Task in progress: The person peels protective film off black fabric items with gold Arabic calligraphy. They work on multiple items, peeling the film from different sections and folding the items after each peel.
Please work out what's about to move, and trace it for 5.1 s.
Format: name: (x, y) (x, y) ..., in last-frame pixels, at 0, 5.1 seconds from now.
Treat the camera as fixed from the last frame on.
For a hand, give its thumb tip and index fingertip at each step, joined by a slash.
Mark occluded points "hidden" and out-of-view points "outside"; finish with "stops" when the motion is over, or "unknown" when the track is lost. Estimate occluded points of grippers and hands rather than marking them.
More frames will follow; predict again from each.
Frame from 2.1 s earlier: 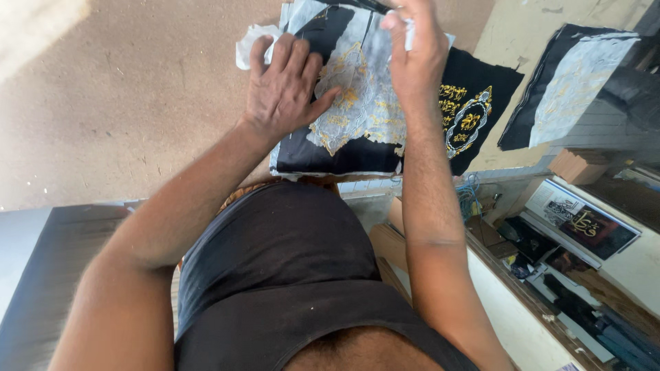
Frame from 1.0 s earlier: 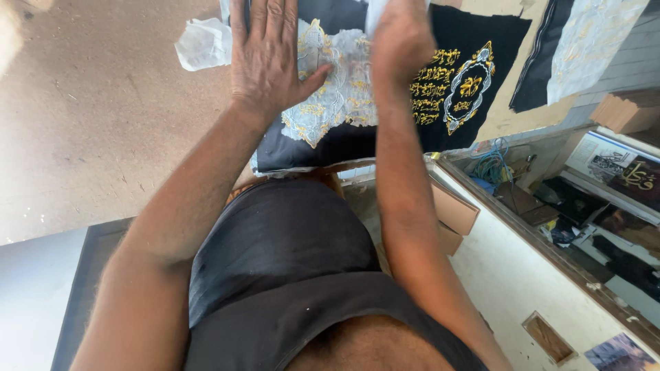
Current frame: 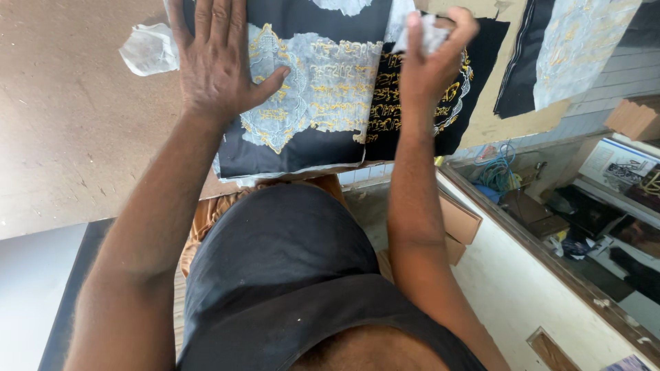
left hand: (287, 70)/outside (274, 71)/outside
right hand: (419, 25)/(446, 20) outside

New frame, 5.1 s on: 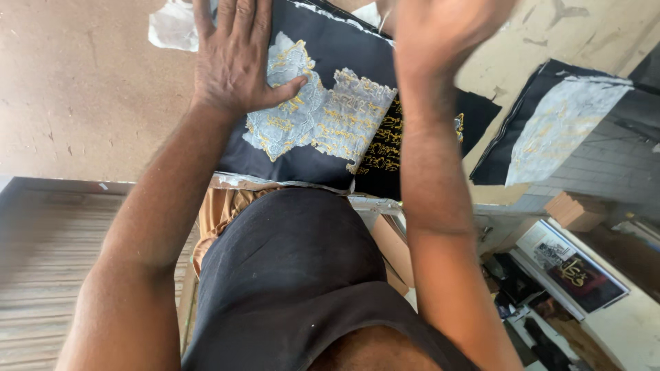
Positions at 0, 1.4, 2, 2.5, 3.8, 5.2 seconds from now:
black fabric with gold calligraphy: (311, 105) (311, 105) (311, 105) (311, 105) (336, 127) (426, 115)
left hand: (301, 84)/outside (315, 77)/outside (330, 76)/outside (364, 87)/(359, 22) (273, 197)/(270, 185) (408, 168)/(434, 129)
right hand: outside (309, 91)/(347, 36) (370, 151)/(412, 125) (389, 182)/(410, 177) (273, 188)/(277, 171) (471, 172)/(464, 167)

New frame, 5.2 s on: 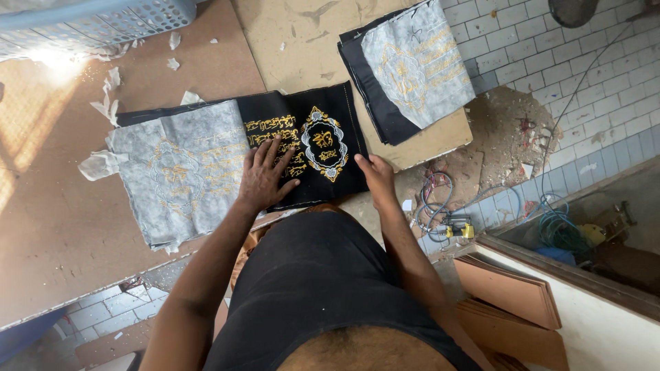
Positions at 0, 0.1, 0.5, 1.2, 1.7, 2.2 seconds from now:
left hand: (299, 181)/(291, 148) (300, 183)/(291, 149) (298, 183)/(289, 150) (127, 245)/(98, 235) (143, 259)/(100, 237) (157, 263)/(111, 234)
right hand: (357, 156)/(357, 158) (352, 150)/(362, 157) (351, 153)/(366, 139) (240, 217)/(243, 196) (165, 251)/(162, 242) (170, 248)/(169, 240)

